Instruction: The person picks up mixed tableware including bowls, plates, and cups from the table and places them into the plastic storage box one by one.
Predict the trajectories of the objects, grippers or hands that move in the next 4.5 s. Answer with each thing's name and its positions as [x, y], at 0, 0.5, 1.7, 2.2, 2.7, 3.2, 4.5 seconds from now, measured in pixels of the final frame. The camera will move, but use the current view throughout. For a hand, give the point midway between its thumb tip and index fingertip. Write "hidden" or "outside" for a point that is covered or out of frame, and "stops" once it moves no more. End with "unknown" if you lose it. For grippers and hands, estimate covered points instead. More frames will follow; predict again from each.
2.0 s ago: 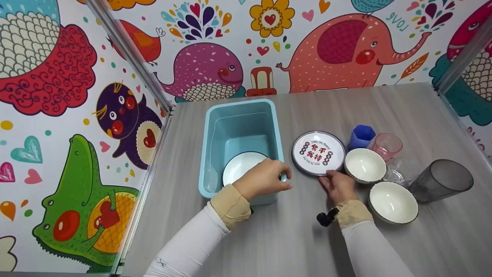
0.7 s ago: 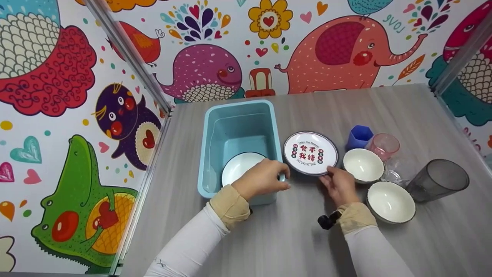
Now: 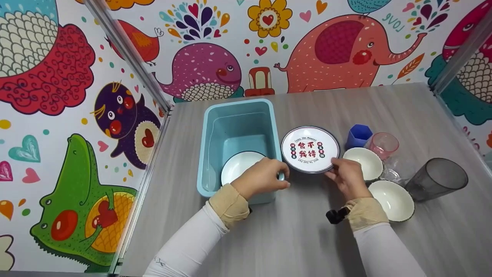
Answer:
white plate with red Chinese characters: [310, 149] [316, 150] [317, 145] [310, 146] [307, 148] [303, 150] [296, 152]
left hand: [288, 186] [288, 186] [289, 182] [290, 182] [290, 178] [282, 170] [269, 158]
right hand: [330, 162] [339, 160] [344, 151] [338, 151] [335, 151] [331, 152] [324, 156]

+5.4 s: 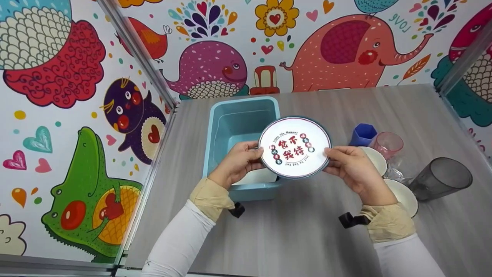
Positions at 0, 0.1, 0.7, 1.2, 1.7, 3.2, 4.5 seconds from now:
white plate with red Chinese characters: [295, 148] [294, 148] [289, 145] [281, 142] [275, 140] [258, 143] [250, 149]
left hand: [266, 150] [265, 149] [260, 147] [253, 145] [247, 144] [232, 136] [233, 129]
right hand: [321, 155] [319, 155] [312, 159] [301, 170] [290, 176] [279, 179] [279, 179]

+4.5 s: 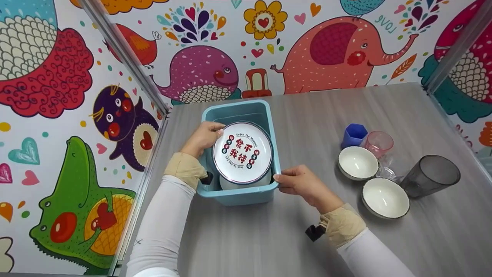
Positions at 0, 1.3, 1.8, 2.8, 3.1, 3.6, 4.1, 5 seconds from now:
white plate with red Chinese characters: [243, 152] [243, 159] [245, 163] [246, 165] stops
left hand: [225, 133] [233, 137] [234, 142] [235, 145] [235, 146] [237, 146] [238, 148] [235, 150]

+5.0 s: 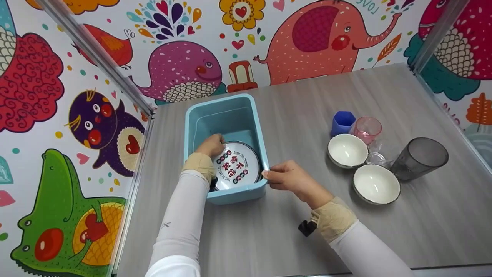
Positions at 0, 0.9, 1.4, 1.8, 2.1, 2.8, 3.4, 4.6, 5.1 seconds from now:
left hand: [223, 148] [224, 152] [225, 155] [225, 152] [228, 151] [230, 146] [235, 139] [249, 147] [253, 152]
right hand: [261, 178] [262, 178] [262, 178] [262, 178] [262, 178] [262, 178] [262, 178] [264, 175] [277, 168]

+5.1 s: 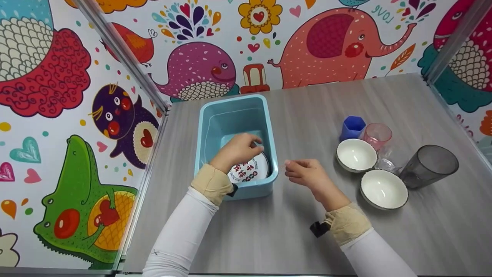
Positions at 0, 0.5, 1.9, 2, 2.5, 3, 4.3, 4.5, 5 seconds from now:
left hand: [263, 149] [266, 150] [271, 154] [272, 154] [271, 155] stops
right hand: [286, 166] [305, 160] [336, 159] [336, 160] [336, 164] [339, 160] [361, 141] stops

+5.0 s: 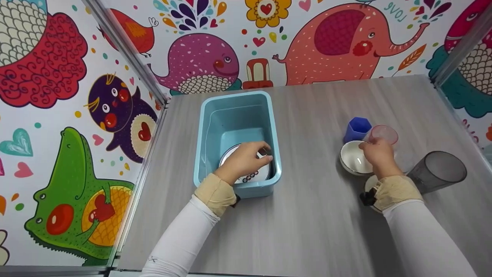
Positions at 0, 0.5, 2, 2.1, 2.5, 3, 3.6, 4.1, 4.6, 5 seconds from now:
small white bowl: [359, 158] [357, 158] [356, 159] [355, 159] [353, 158] [348, 156] [339, 152] [331, 148] [325, 145] [318, 145]
left hand: [272, 158] [273, 160] [272, 161] [271, 160] [271, 156] [270, 154] [270, 150] [274, 147] [279, 145] [288, 146]
right hand: [365, 146] [364, 149] [370, 158] unknown

